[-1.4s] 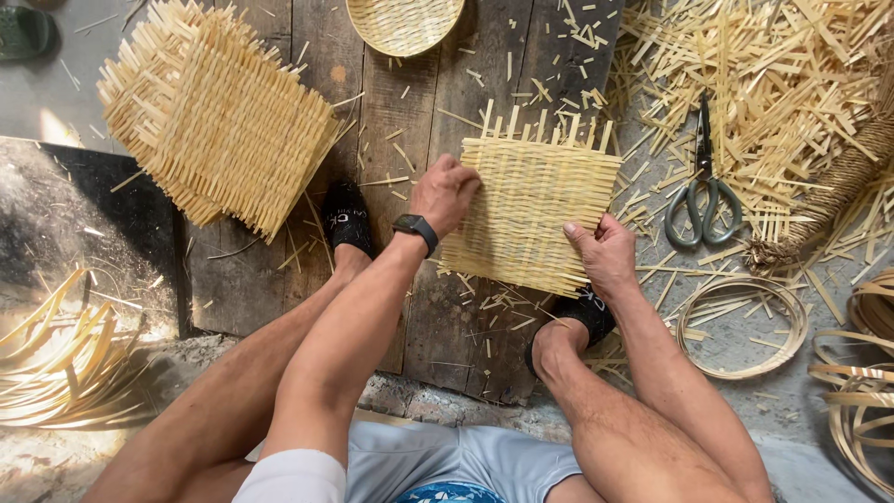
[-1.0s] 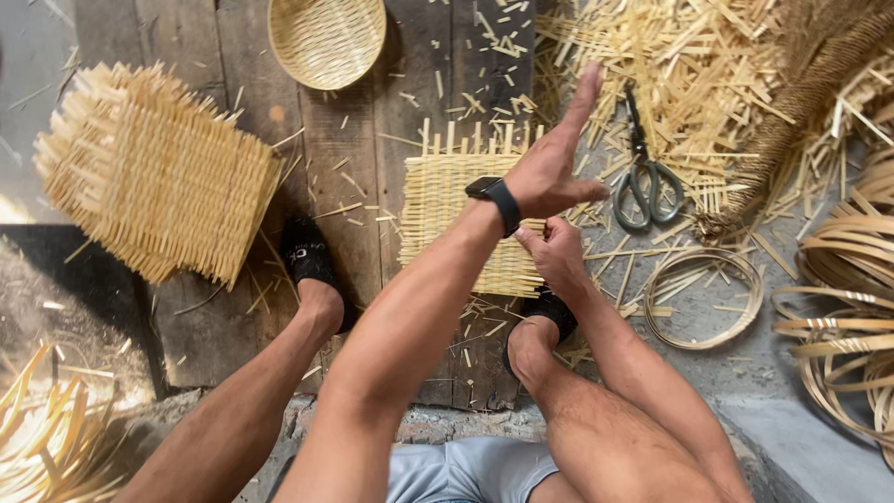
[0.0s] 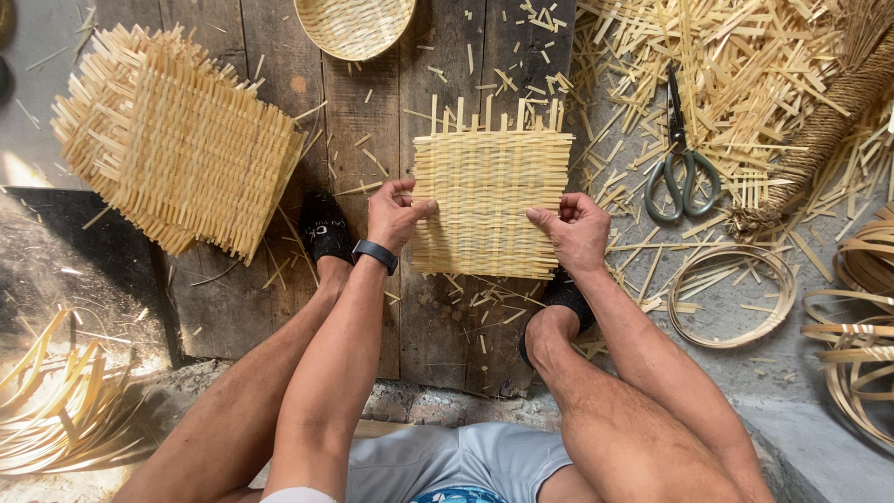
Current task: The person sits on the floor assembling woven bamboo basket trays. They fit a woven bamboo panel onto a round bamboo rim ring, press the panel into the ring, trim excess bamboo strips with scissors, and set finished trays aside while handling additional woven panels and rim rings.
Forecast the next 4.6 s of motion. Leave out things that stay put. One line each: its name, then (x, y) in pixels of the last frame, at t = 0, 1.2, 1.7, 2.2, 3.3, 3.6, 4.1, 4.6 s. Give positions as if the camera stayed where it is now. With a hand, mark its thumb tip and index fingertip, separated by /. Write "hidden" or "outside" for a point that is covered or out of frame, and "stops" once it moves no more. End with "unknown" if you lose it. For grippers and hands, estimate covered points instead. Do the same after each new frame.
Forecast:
bamboo rim ring: hidden (723, 313) (714, 327) (554, 377) (509, 236) (505, 206) (510, 214) (496, 192)
left hand: (433, 202)/(414, 178) (469, 278)/(493, 222) (568, 241)/(553, 188) (512, 211)/(514, 293) (453, 155)/(444, 195) (417, 148)/(431, 181) (432, 168)/(435, 203) (435, 169)/(430, 161)
right hand: (532, 210)/(546, 205) (711, 331)/(743, 345) (778, 292)/(778, 294) (510, 303)/(524, 283) (614, 158)/(612, 207) (613, 160)/(582, 186) (607, 153)/(602, 193) (558, 182)/(563, 176)

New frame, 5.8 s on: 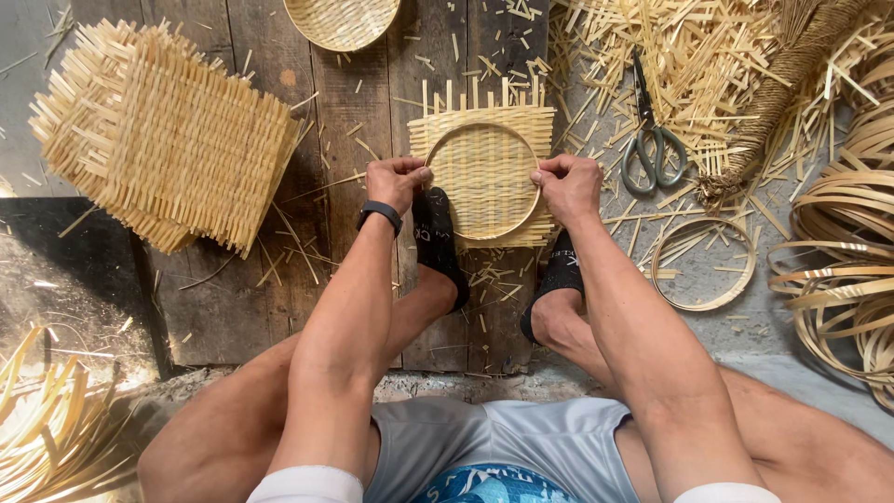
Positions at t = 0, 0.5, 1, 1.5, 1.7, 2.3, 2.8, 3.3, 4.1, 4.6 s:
woven bamboo panel: (481, 175) (481, 175) (492, 167) (482, 171) (484, 170) (523, 135) (497, 169) (503, 167) (492, 176) (497, 178)
bamboo rim ring: (482, 180) (482, 183) (493, 184) (485, 183) (486, 184) (514, 140) (489, 176) (494, 174) (490, 182) (491, 184)
large dark scissors: (648, 130) (648, 130) (648, 130) (648, 130) (648, 130) (648, 130) (643, 129) (636, 207) (573, 175) (571, 187)
left hand: (428, 167)/(423, 159) (429, 171)/(424, 166) (485, 127)/(487, 115) (485, 123)/(483, 121) (484, 116)/(482, 126) (502, 163)/(491, 130) (509, 203)/(469, 156) (516, 215)/(518, 144) (510, 221)/(491, 150) (502, 225)/(494, 153)
right hand: (534, 169)/(540, 162) (536, 171)/(543, 163) (451, 243)/(450, 182) (479, 159)/(485, 134) (491, 117)/(492, 125) (727, 134)/(730, 151) (629, 173)/(658, 145) (607, 231)/(627, 229) (583, 190)/(609, 182) (583, 203)/(596, 201)

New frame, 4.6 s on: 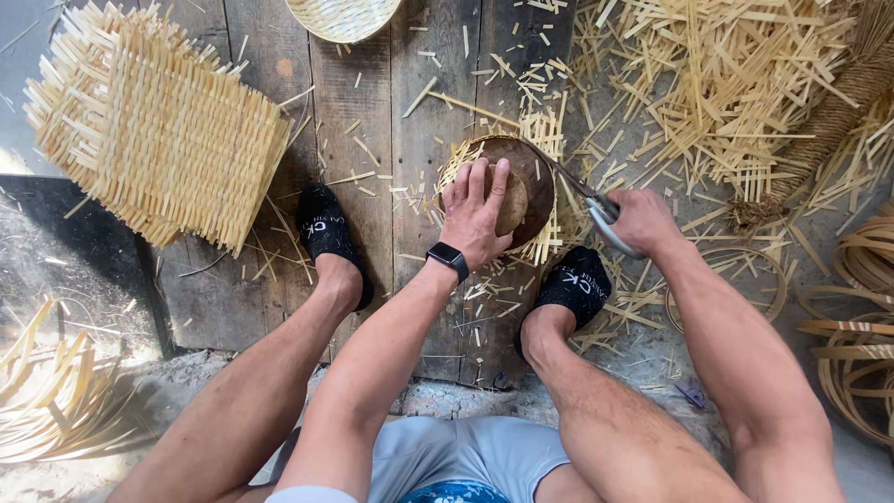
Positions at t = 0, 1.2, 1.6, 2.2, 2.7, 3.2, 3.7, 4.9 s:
left hand: (509, 235)/(504, 161) (506, 241)/(503, 167) (519, 243)/(506, 171) (517, 231)/(480, 169) (511, 233)/(482, 164) (527, 230)/(477, 165) (523, 228)/(480, 163) (513, 247)/(520, 179)
right hand: (601, 217)/(617, 216) (616, 190)/(627, 197) (603, 204)/(629, 195) (605, 192)/(623, 195) (610, 187)/(625, 192) (605, 193)/(622, 188) (606, 193)/(616, 199) (610, 196)/(626, 203)

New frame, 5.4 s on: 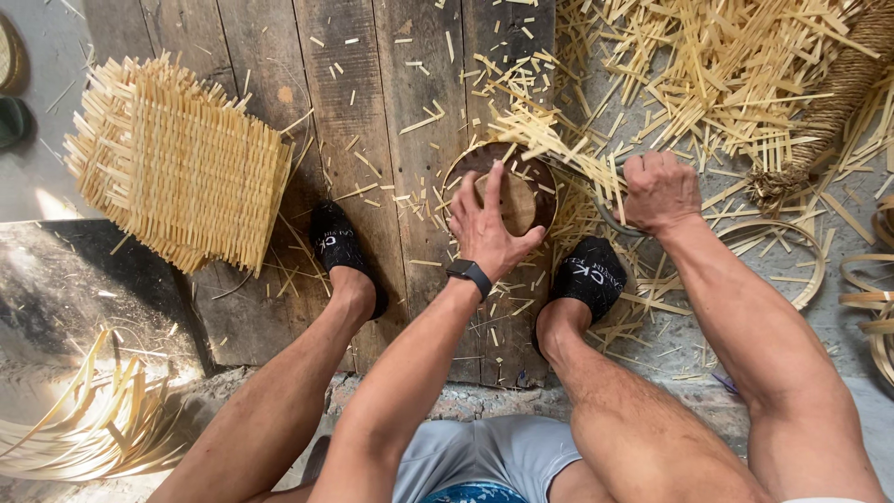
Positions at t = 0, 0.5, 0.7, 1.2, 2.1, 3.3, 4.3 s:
woven bamboo panel: (500, 194) (508, 197) (509, 202) (508, 206) (515, 215) (510, 200) (526, 189)
bamboo rim ring: (500, 194) (508, 197) (509, 202) (508, 206) (515, 215) (510, 200) (528, 189)
large dark scissors: (595, 173) (600, 177) (589, 174) (594, 172) (689, 136) stops
round wooden mold: (503, 197) (510, 201) (510, 204) (511, 209) (514, 221) (510, 201) (541, 202)
left hand: (530, 237)/(499, 164) (522, 250)/(530, 178) (517, 255)/(535, 185) (517, 261)/(540, 195) (507, 147)/(497, 150) (484, 231)/(486, 231) (501, 220)/(493, 186)
right hand: (611, 170)/(636, 180) (611, 179)/(645, 177) (597, 171)/(633, 175) (621, 171)/(633, 174) (547, 199)/(550, 192) (558, 231)/(552, 233) (536, 222)/(547, 182)

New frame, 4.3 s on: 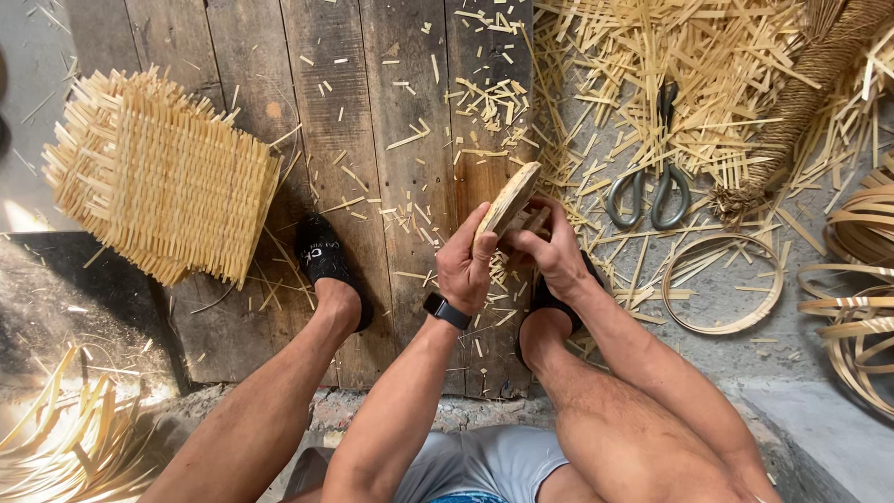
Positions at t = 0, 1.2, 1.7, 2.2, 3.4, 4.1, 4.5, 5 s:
woven bamboo panel: (507, 204) (406, 158) hidden hidden hidden hidden hidden outside
bamboo rim ring: (508, 204) (406, 158) hidden hidden hidden hidden hidden outside
round wooden mold: (521, 217) (617, 235) (574, 222) (473, 186) hidden hidden hidden hidden
woven bamboo panel: (189, 182) (189, 182) (189, 182) (189, 182) (433, 164) (473, 198) (474, 206) (474, 206)
left hand: (484, 233)/(476, 201) (386, 189)/(388, 191) (499, 166)/(501, 172) (322, 184)/(276, 142) (411, 233)/(432, 215) (425, 205)/(410, 194) (361, 203)/(329, 188) (336, 206)/(311, 187)
right hand: (516, 235)/(527, 198) (652, 242)/(623, 219) (608, 227)/(576, 206) (508, 205)/(504, 207) (563, 187)/(540, 188) (535, 205)/(543, 195) (667, 299)/(699, 297) (766, 314)/(774, 315)

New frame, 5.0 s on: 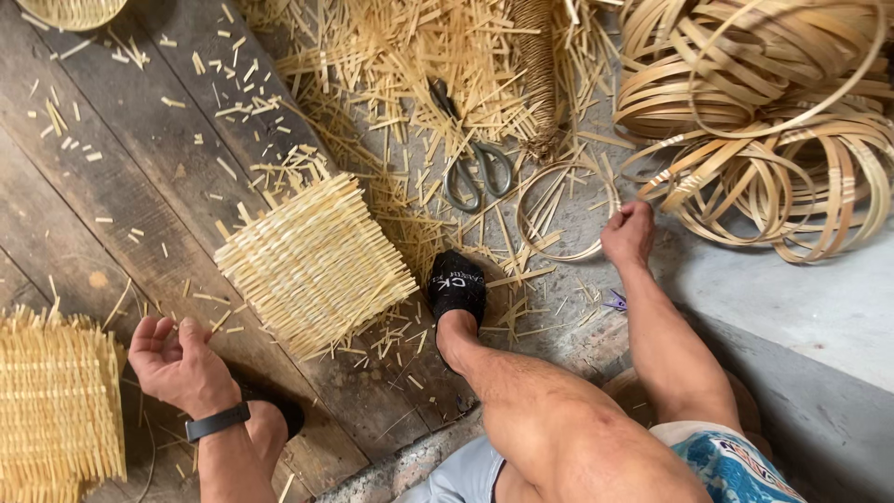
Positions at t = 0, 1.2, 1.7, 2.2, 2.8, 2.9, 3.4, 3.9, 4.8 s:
bamboo rim ring: (570, 210) (370, 381) (266, 273) (314, 290) (322, 285) (319, 285) (315, 244) (323, 241) (323, 239)
left hand: (189, 319)/(153, 317) (202, 308)/(272, 341) (137, 309)/(179, 311) (221, 253)/(220, 290) (244, 254)/(245, 282) (244, 255)/(248, 281) (256, 263)/(248, 248) (263, 260)/(258, 252) (271, 258)/(263, 253)
right hand: (615, 204)/(621, 201) (268, 371)/(307, 349) (333, 203)/(315, 211) (333, 204)/(358, 236) (332, 199)/(373, 219) (332, 200)/(371, 220) (355, 203)/(361, 194) (365, 205)/(366, 196) (355, 205)/(357, 194)

